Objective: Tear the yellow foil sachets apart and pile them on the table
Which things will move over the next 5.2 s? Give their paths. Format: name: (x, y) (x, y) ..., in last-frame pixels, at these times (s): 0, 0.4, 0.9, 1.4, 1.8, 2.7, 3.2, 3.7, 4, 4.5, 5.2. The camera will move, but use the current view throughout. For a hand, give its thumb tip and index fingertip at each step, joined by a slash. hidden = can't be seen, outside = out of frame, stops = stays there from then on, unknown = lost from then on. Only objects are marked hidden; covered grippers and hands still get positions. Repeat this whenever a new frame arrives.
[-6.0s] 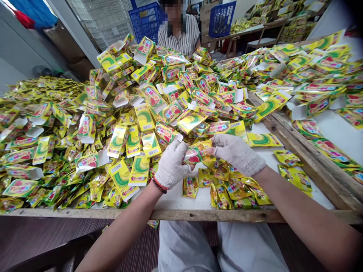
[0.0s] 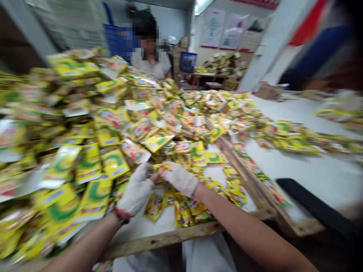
yellow watermelon-print carton: (135, 151) (133, 152) (151, 166) (161, 173) (162, 173) (159, 171) hidden hidden hidden hidden hidden
yellow watermelon-print carton: (115, 163) (115, 163) (115, 163) (115, 163) (115, 163) (115, 163) (115, 163) (115, 163) (115, 163) (115, 163) (130, 182)
bunch of yellow foil sachets: (161, 169) (170, 165) (180, 157) (173, 169) (173, 169) hidden hidden hidden hidden hidden hidden
bunch of yellow foil sachets: hidden hidden hidden hidden hidden hidden hidden (182, 177) (173, 168) (167, 167) (175, 164)
left hand: (160, 175)/(155, 172) (137, 164)/(141, 159) (152, 175)/(150, 154) (153, 183)/(157, 164) (155, 184)/(158, 165) (161, 169)/(157, 167) (151, 172)/(152, 173) (155, 167)/(155, 160) (157, 170)/(149, 166) (167, 172)/(155, 170) (141, 182)/(123, 173)
right hand: (159, 171)/(158, 175) (168, 163)/(169, 166) (177, 154)/(175, 151) (172, 167)/(173, 169) (170, 170)/(173, 172) (166, 171)/(176, 174) (179, 171)/(176, 169) (182, 183)/(179, 177) (173, 170)/(175, 165) (167, 166)/(174, 162) (169, 162)/(173, 163)

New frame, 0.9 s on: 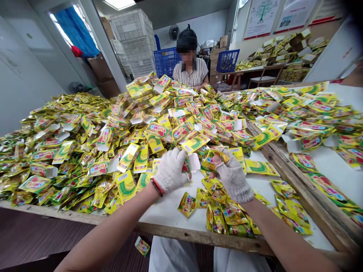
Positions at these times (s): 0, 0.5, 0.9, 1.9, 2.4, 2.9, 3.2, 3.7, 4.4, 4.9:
yellow watermelon-print carton: (187, 164) (195, 172) (196, 172) (194, 169) hidden hidden hidden hidden hidden hidden
yellow watermelon-print carton: (157, 165) (157, 165) (157, 165) (157, 165) (157, 165) (157, 165) (157, 165) (157, 165) (171, 173) (189, 183)
bunch of yellow foil sachets: (214, 159) (207, 170) (207, 171) hidden hidden hidden hidden hidden hidden hidden
bunch of yellow foil sachets: hidden hidden hidden hidden hidden (216, 180) (208, 169) (202, 167) (209, 165) (212, 165)
left hand: (187, 172)/(186, 154) (187, 180)/(192, 163) (189, 181)/(193, 165) (196, 168)/(192, 166) (186, 170)/(187, 171) (190, 166)/(190, 160) (192, 169)/(185, 164) (201, 171)/(190, 169) (178, 177)/(164, 167) (192, 191)/(188, 179)
right hand: (212, 156)/(209, 153) (207, 168)/(207, 170) (204, 171)/(207, 174) (201, 171)/(210, 175) (213, 173)/(210, 171) (216, 186)/(213, 180) (207, 171)/(209, 167) (201, 166)/(208, 164) (203, 163)/(207, 164) (207, 159)/(211, 165)

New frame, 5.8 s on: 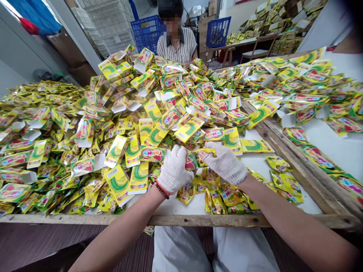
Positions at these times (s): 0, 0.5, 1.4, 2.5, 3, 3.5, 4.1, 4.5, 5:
yellow watermelon-print carton: (153, 154) (153, 154) (153, 154) (153, 154) (153, 154) (153, 154) (153, 154) (153, 154) (160, 157)
bunch of yellow foil sachets: hidden hidden hidden hidden (199, 163) (197, 158) (196, 158) (193, 155) (198, 154)
left hand: (191, 168)/(187, 157) (190, 169)/(187, 155) (190, 173)/(189, 156) (180, 164)/(182, 165) (173, 144)/(174, 143) (185, 153)/(182, 160) (192, 158)/(189, 158) (193, 158)/(188, 156) (161, 161)/(163, 148)
right hand: (200, 151)/(201, 151) (196, 154)/(198, 153) (192, 168)/(199, 172) (202, 153)/(202, 156) (199, 166)/(200, 160) (197, 160)/(198, 158) (195, 159)/(202, 160) (191, 156)/(196, 155) (198, 150)/(198, 150)

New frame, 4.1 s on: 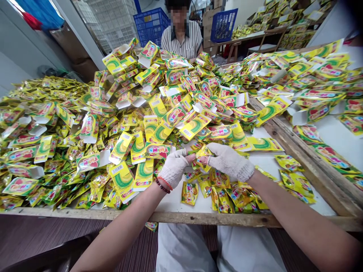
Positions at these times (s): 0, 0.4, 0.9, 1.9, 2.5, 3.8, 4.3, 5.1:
yellow watermelon-print carton: (159, 151) (159, 151) (166, 154) (195, 156) (200, 165) (198, 170) (201, 225) hidden
yellow watermelon-print carton: (195, 126) (195, 126) (195, 126) (195, 126) (195, 126) (195, 126) (198, 151) (189, 186)
bunch of yellow foil sachets: (202, 155) (199, 152) (204, 151) (210, 148) (212, 163) hidden hidden hidden
left hand: (199, 155)/(195, 156) (200, 155)/(194, 153) (166, 158)/(168, 145) (195, 167)/(188, 153) (196, 177)/(195, 158) (184, 161)/(187, 164) (200, 182)/(200, 172) (168, 150)/(171, 147)
right hand: (201, 156)/(208, 157) (197, 153)/(202, 152) (204, 147)/(204, 147) (208, 146)/(207, 143) (209, 162)/(202, 160) (203, 166)/(213, 172) (206, 198)/(216, 202) (181, 157)/(178, 159)

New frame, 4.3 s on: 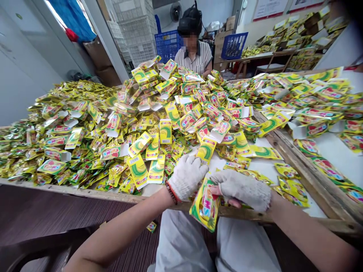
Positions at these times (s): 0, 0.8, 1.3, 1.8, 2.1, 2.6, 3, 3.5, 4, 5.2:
yellow watermelon-print carton: (205, 151) (194, 180) (194, 180) (194, 180) (194, 180) (199, 181) (197, 153) (205, 156) (198, 161) (198, 157)
bunch of yellow foil sachets: hidden hidden (185, 147) (199, 150) (199, 151) (209, 141) (215, 134) (213, 141) (211, 155) hidden
left hand: (205, 176)/(206, 168) (178, 149)/(180, 147) (179, 151)/(182, 144) (198, 148)/(198, 151) (200, 148)/(201, 151) (201, 176)/(199, 157) (197, 155)/(193, 154) (202, 158)/(198, 148) (195, 165)/(197, 152) (195, 145)/(195, 152)
right hand: (211, 185)/(218, 191) (189, 155)/(187, 157) (191, 151)/(192, 150) (200, 152)/(200, 153) (199, 150)/(201, 150) (208, 140)/(206, 138) (217, 133)/(215, 133) (214, 138)/(211, 136) (209, 152)/(208, 153) (207, 148)/(208, 152)

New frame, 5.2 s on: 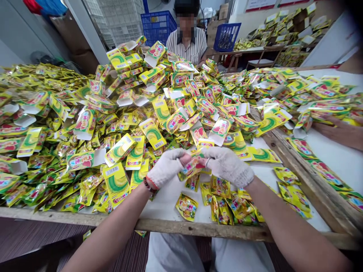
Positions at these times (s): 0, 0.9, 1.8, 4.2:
yellow watermelon-print carton: (206, 144) (206, 144) (206, 144) (192, 165)
bunch of yellow foil sachets: hidden (192, 183) (195, 153) (208, 159)
left hand: (189, 154)/(188, 160) (180, 157)/(178, 156) (193, 155)/(183, 156) (191, 174)/(194, 156)
right hand: (202, 155)/(204, 160) (193, 182)/(193, 179) (197, 152)/(202, 158) (204, 157)/(203, 158)

